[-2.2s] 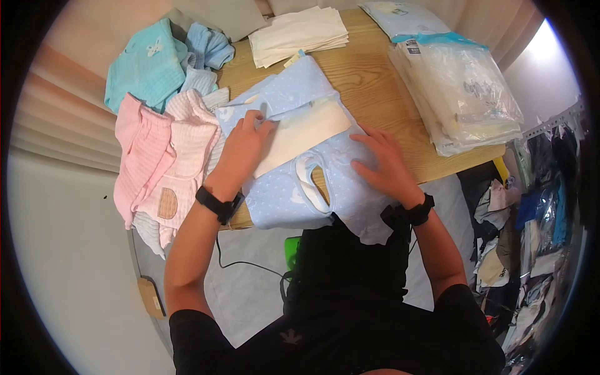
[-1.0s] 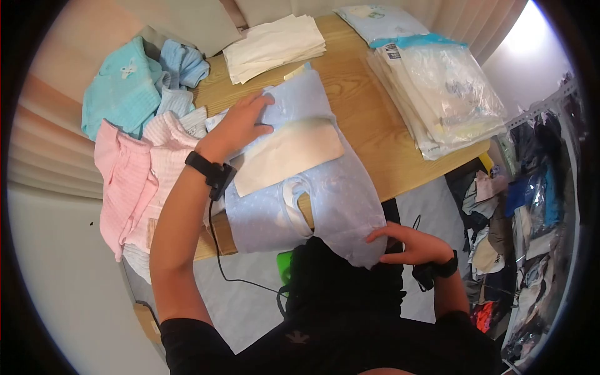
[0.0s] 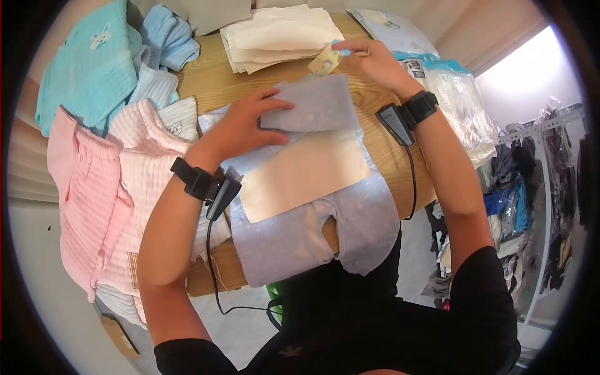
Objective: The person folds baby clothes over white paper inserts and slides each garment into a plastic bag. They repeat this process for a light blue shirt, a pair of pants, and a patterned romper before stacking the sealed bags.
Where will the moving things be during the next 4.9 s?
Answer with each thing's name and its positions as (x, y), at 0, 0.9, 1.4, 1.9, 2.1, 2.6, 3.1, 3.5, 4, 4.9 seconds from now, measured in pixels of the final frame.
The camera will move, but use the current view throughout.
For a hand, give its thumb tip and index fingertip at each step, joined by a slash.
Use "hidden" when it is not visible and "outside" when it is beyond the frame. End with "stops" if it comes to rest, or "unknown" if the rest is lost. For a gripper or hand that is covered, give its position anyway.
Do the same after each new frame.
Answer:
light blue patterned romper: (305, 176) (299, 183) (298, 183) (296, 182) (300, 182) (304, 188) (297, 187) (288, 182) (296, 182) (296, 189)
white paper insert: (304, 174) (304, 174) (294, 179) (276, 211) stops
left hand: (280, 141)/(288, 106) (253, 172)/(269, 107) (250, 173)/(274, 111) (276, 155)/(276, 107) (277, 154)/(278, 105) (284, 144)/(281, 105) (285, 145)/(287, 106) (291, 138)/(286, 98) (295, 138)/(296, 111) (294, 136)/(299, 112)
right hand: (342, 63)/(336, 49) (333, 155)/(322, 110) (338, 191)/(325, 156) (352, 203)/(351, 169) (379, 249)/(392, 224) (374, 283)/(368, 263) (395, 116)/(361, 107) (335, 119)/(329, 88) (342, 124)/(320, 79) (342, 120)/(336, 114)

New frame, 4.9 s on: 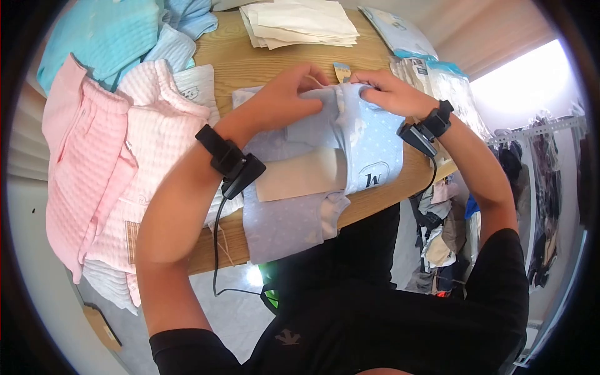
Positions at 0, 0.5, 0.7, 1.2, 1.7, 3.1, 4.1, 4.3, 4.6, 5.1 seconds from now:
light blue patterned romper: (312, 159) (309, 162) (311, 163) (311, 166) (312, 168) (311, 166) (311, 175) (320, 182) (337, 175) (316, 164)
white paper insert: (300, 174) (300, 174) (300, 174) (300, 174) (300, 174) (300, 174) (305, 191) (322, 199) hidden hidden
left hand: (318, 107)/(323, 86) (315, 116)/(321, 105) (320, 115)/(320, 107) (332, 106)/(324, 97) (339, 112)/(334, 105) (330, 118)/(315, 95) (290, 138)/(281, 103) (298, 147)/(288, 117) (295, 103)/(285, 80) (295, 117)/(289, 81)
right hand: (360, 99)/(353, 94) (345, 109)/(349, 104) (342, 112)/(345, 100) (343, 107)/(339, 100) (347, 104)/(350, 104) (375, 177)/(378, 163) (311, 265)/(298, 246) (350, 267)/(331, 247) (437, 181)/(382, 156) (347, 147)/(345, 117)

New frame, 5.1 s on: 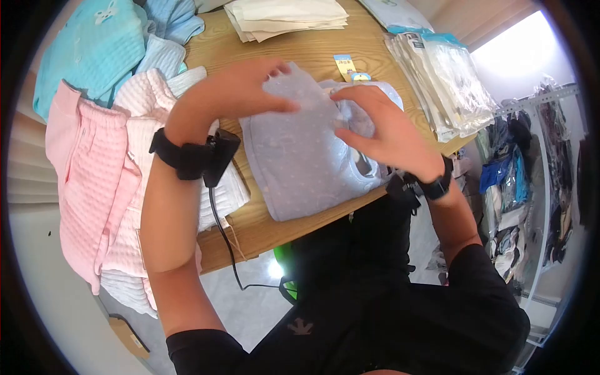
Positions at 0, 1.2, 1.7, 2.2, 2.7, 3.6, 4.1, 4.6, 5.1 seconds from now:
light blue patterned romper: (317, 150) (321, 144) (321, 150) (326, 155) (322, 156) (326, 161) (328, 167) (337, 167) (340, 168)
left hand: (289, 105)/(280, 70) (309, 132)/(304, 108) (302, 123)/(285, 116) (313, 140)/(315, 129) (298, 138)/(292, 125) (287, 150)/(285, 108) (317, 148)/(307, 111) (324, 152)/(322, 110) (318, 152)/(325, 110)
right hand: (345, 129)/(339, 98) (345, 80)/(348, 87) (345, 80)/(352, 90) (347, 81)/(357, 94) (345, 97)/(347, 93) (348, 102)/(346, 89) (346, 111)/(345, 95) (367, 98)/(360, 89) (382, 87)/(374, 82)

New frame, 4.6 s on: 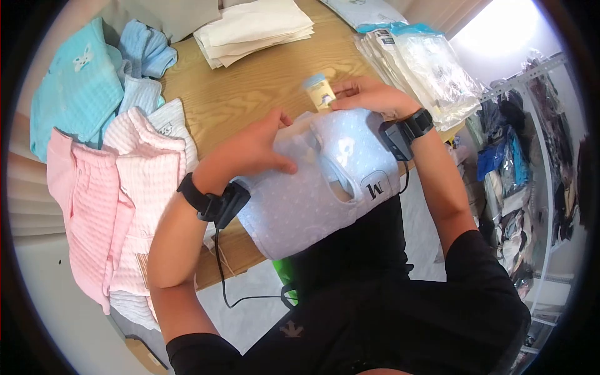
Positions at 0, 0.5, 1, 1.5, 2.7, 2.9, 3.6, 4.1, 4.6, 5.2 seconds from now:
light blue patterned romper: (311, 180) (312, 181) (313, 183) (312, 185) (308, 182) (306, 186) (311, 122) (309, 129) (306, 136) (320, 138)
left hand: (293, 169)/(289, 127) (286, 169)/(291, 126) (287, 170)/(291, 126) (288, 169)/(292, 127) (287, 159)/(292, 120) (260, 168)/(265, 133) (305, 182)/(309, 159) (249, 112)/(239, 105) (238, 113)/(223, 121) (253, 143)/(234, 151)
right hand: (335, 106)/(329, 98) (347, 94)/(339, 90) (344, 99)/(345, 101) (341, 99)/(343, 107) (341, 147)/(329, 112) (340, 150)/(337, 130) (381, 152)/(370, 139) (371, 126)/(377, 112) (360, 95)/(361, 85) (442, 108)/(446, 90)

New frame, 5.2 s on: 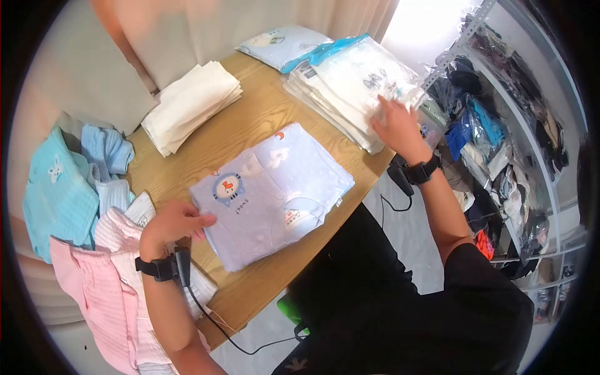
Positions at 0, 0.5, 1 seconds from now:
clear plastic bag with blue strip: (361, 75) (333, 70) (220, 155)
left hand: (212, 219)/(200, 229) (189, 182)/(183, 186) (152, 161)/(167, 144)
right hand: (381, 117)/(379, 98) (384, 103)/(374, 82) (305, 162)/(286, 161)

